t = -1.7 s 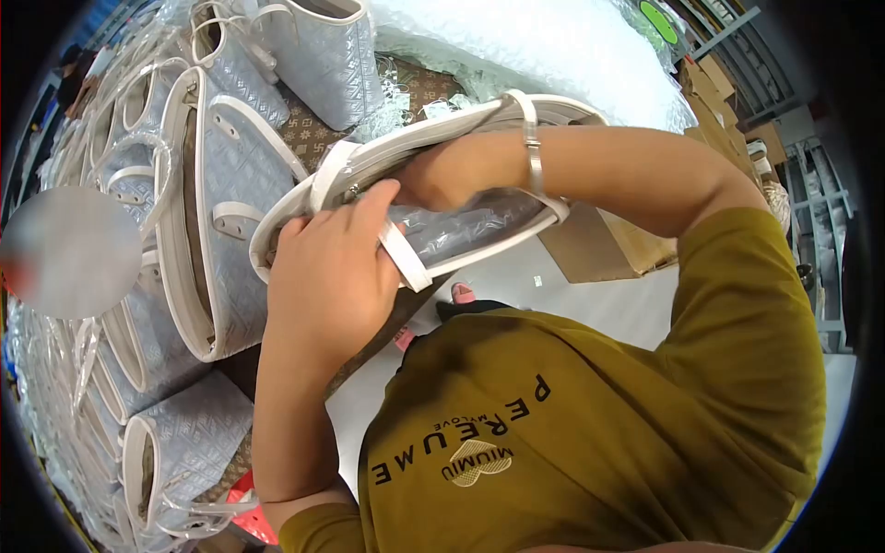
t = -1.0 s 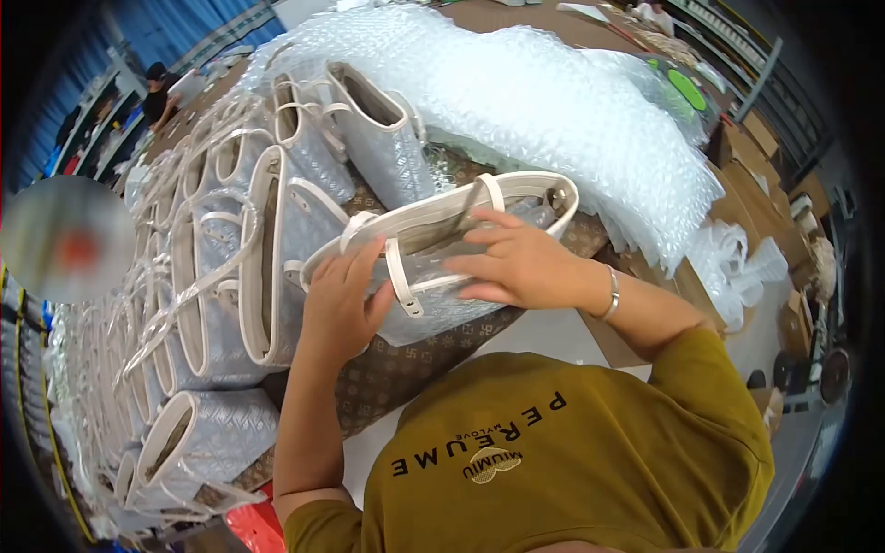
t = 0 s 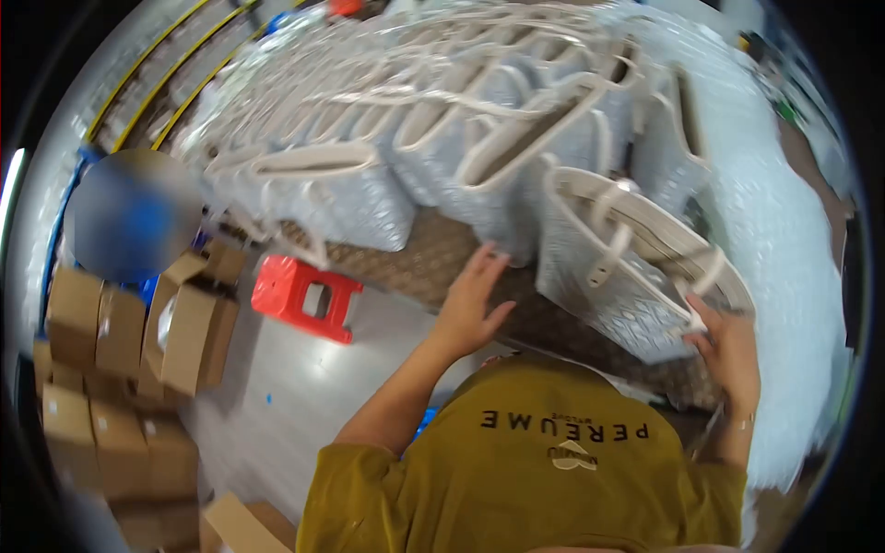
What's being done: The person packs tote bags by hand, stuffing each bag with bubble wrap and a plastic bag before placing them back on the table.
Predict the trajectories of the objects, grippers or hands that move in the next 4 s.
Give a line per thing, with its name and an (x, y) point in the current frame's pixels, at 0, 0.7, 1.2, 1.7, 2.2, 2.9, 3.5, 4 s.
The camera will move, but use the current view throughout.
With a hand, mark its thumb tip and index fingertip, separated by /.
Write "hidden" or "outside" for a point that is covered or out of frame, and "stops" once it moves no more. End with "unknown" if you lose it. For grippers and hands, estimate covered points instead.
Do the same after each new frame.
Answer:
silver tote bag with white trim: (636, 270) (632, 272) (635, 270) (643, 255) (619, 263) (263, 405) (249, 276) (248, 264)
left hand: (512, 315)/(510, 264) (557, 277)/(550, 215) (557, 283)/(535, 248) (553, 281)/(545, 244) (548, 301)/(536, 267) (223, 463)/(211, 469) (251, 287)/(248, 295) (269, 266)/(277, 274)
right hand: (694, 344)/(693, 298) (702, 328)/(697, 280) (715, 321)/(708, 280) (705, 299)/(712, 254) (709, 296)/(711, 273) (448, 356)/(434, 340) (441, 308)/(448, 304) (453, 305)/(459, 304)

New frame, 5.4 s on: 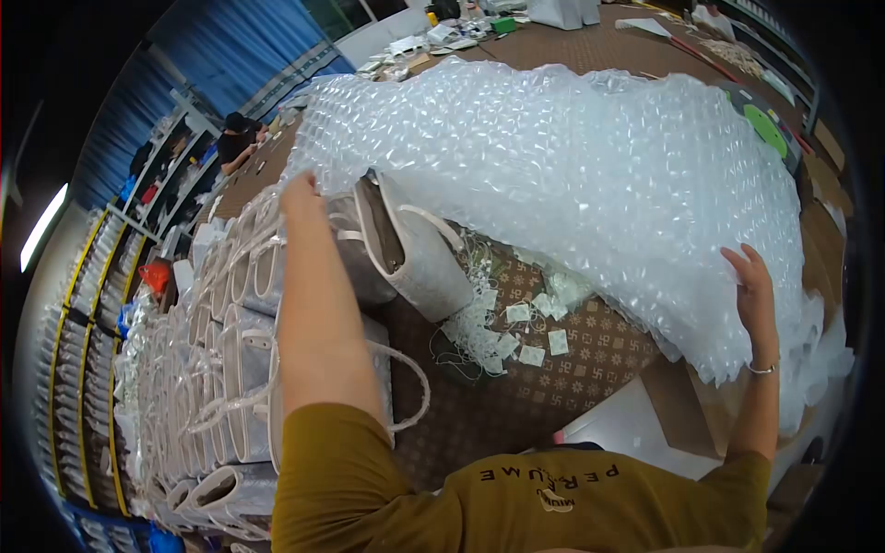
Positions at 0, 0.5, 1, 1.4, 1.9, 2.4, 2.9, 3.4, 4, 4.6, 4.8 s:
sheet of bubble wrap: (553, 173) (534, 182) (556, 225) (568, 263) (649, 336) (666, 311) (656, 285) (668, 305) (737, 351) (756, 329) (738, 311)
left hand: (310, 163)/(309, 175) (319, 205)/(278, 232) (324, 202)/(331, 221) (307, 204)/(310, 205) (506, 390)/(540, 345) (492, 258)/(483, 218) (469, 253)/(445, 243) (418, 224)/(413, 205) (653, 199)/(597, 108) (634, 324)/(653, 281) (630, 318)/(646, 282)
right hand: (748, 280)/(729, 250) (712, 340)/(722, 278) (533, 275)/(507, 242) (561, 303)/(540, 271) (505, 333)/(489, 311) (529, 364)/(539, 320) (554, 329)/(568, 293) (689, 413)/(667, 403) (740, 386)/(744, 369) (785, 396)/(798, 374) (702, 377)/(697, 351)

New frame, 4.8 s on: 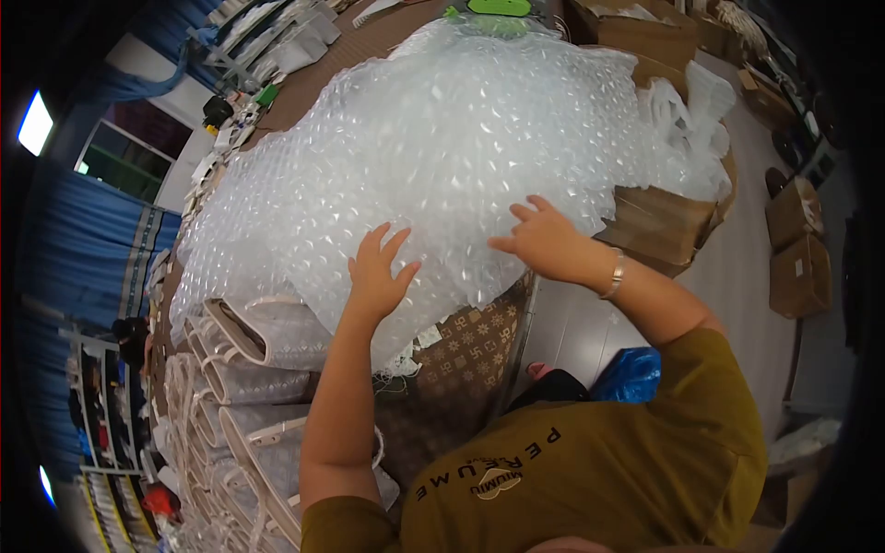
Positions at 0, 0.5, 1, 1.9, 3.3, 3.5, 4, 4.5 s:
silver tote bag with white trim: (274, 332) (274, 332) (274, 332) (274, 332) (274, 332) (274, 332) (274, 332) (268, 356)
sheet of bubble wrap: (463, 187) (417, 201) (417, 216) (439, 201) (481, 163) (462, 174) (442, 153) (397, 184)
bunch of white tags with strings: (405, 359) (405, 359) (405, 359) (405, 359) (367, 329) (355, 305) (337, 315) (320, 346)
left hand: (416, 268)/(406, 232) (372, 295)/(341, 280) (337, 328)/(302, 314) (464, 224)/(428, 206) (374, 331)/(344, 345) (368, 289)/(346, 304) (380, 325)/(361, 308) (255, 388)/(242, 379)
right hand: (524, 254)/(497, 240) (421, 228)/(397, 200) (423, 232)/(396, 206) (474, 220)/(477, 202) (563, 224)/(575, 172) (541, 217)/(547, 166) (541, 192)/(539, 143) (508, 235)/(507, 169)

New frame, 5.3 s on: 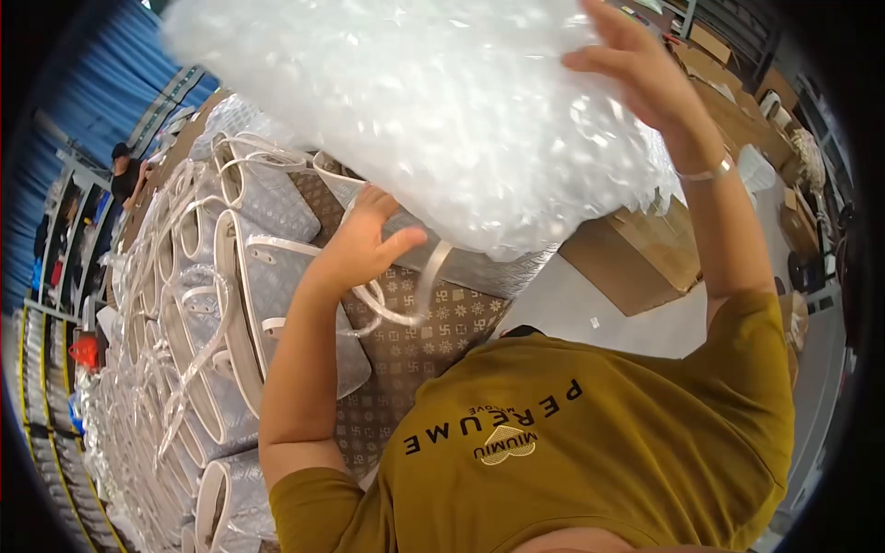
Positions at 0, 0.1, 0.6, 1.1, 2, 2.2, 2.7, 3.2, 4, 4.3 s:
silver tote bag with white trim: (449, 249) (457, 234) (461, 236) (442, 267) (425, 228) (449, 237) (470, 234) (394, 208) (433, 237) (445, 222)
sheet of bubble wrap: (442, 104) (467, 96) (404, 105) (313, 146) (486, 111) (439, 116) (426, 105) (424, 102) (556, 88) (536, 90)
left hand: (418, 223)/(416, 202) (412, 218)/(411, 202) (437, 188)/(418, 198) (447, 219)/(441, 201) (448, 228)/(444, 215) (451, 221)/(456, 206) (463, 191)/(463, 166) (428, 234)/(427, 222) (463, 195)/(455, 172) (457, 229)/(452, 173)
right hand: (571, 49)/outside (542, 53)/(521, 10) (486, 72)/(436, 30) (470, 147)/(413, 92) (548, 62)/(529, 57) (514, 78)/(503, 74) (498, 91)/(482, 75) (495, 97)/(479, 82) (601, 101)/(598, 79) (606, 40)/(600, 25)

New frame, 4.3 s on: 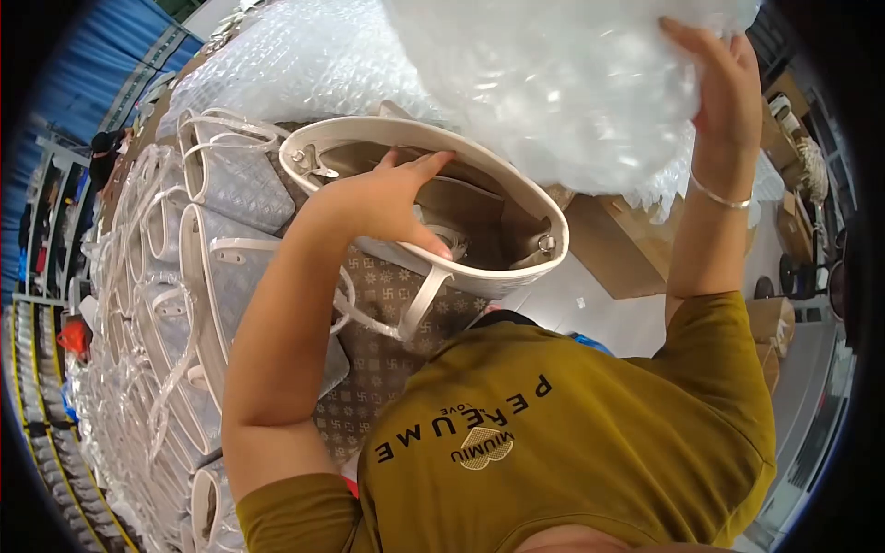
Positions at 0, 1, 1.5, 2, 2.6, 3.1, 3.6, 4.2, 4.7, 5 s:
silver tote bag with white trim: (429, 210) (423, 244) (439, 280) (512, 323) (464, 237) (444, 239) (402, 269) (407, 271) (409, 274) (419, 311)
sheet of bubble wrap: (553, 83) (419, 101) (305, 208) (276, 287) (317, 319) (335, 266) (391, 275) (408, 280) (413, 284) (431, 307)
left hand: (439, 246)/(437, 171) (414, 192)/(378, 134) (366, 253)/(352, 174) (338, 258)/(327, 181) (317, 266)/(319, 199) (261, 311)/(231, 217) (338, 295)/(351, 249) (385, 302)/(378, 251) (379, 297)/(366, 253) (376, 331)/(360, 280)
right hand: (656, 38)/(649, 15) (508, 79)/(491, 66) (469, 192)/(410, 150) (472, 292)/(413, 279) (486, 304)/(424, 297) (474, 258)/(426, 239) (488, 261)/(459, 236) (485, 278)/(458, 256) (444, 269)/(454, 244) (413, 165)/(419, 193)

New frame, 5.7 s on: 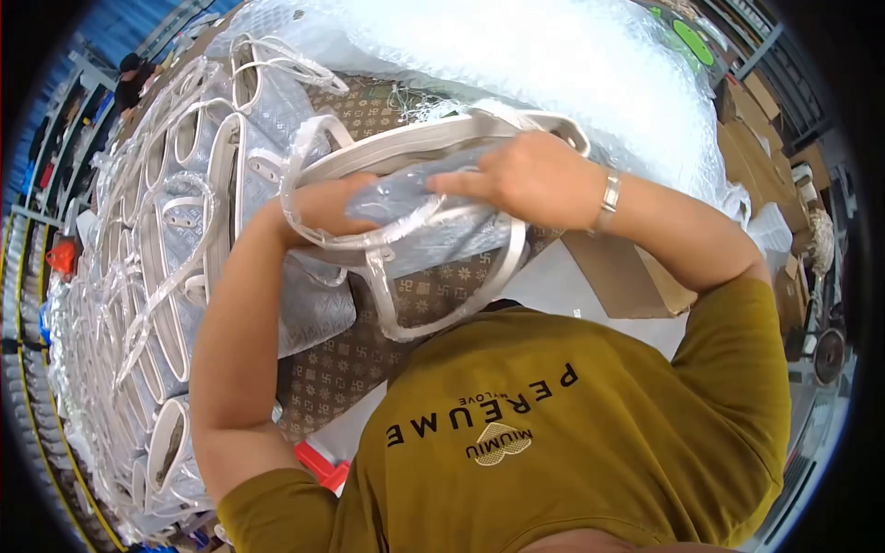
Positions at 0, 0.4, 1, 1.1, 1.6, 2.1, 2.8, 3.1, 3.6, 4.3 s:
silver tote bag with white trim: (436, 207) (426, 214) (425, 234) (422, 230) (418, 209) (411, 201) (412, 244) (419, 239) (412, 229) (411, 223)
sheet of bubble wrap: (415, 194) (433, 214) (412, 235) (414, 243) (406, 216) (417, 167) (430, 187) (462, 210) (419, 240) (429, 229)
left hand: (382, 230)/(375, 196) (388, 231)/(374, 209) (381, 275)/(375, 224) (383, 275)/(376, 224) (385, 252)/(364, 225) (365, 193)/(359, 200) (393, 225)/(384, 211) (397, 251)/(386, 228) (391, 266)/(382, 267) (354, 257)/(366, 243)
right hand: (482, 189)/(442, 181) (436, 174)/(439, 175) (421, 235)/(416, 229) (415, 227)/(411, 223) (414, 243)/(412, 241) (482, 296)/(476, 291) outside (448, 176)/(459, 184) (428, 225)/(438, 219) (425, 240)/(432, 234)

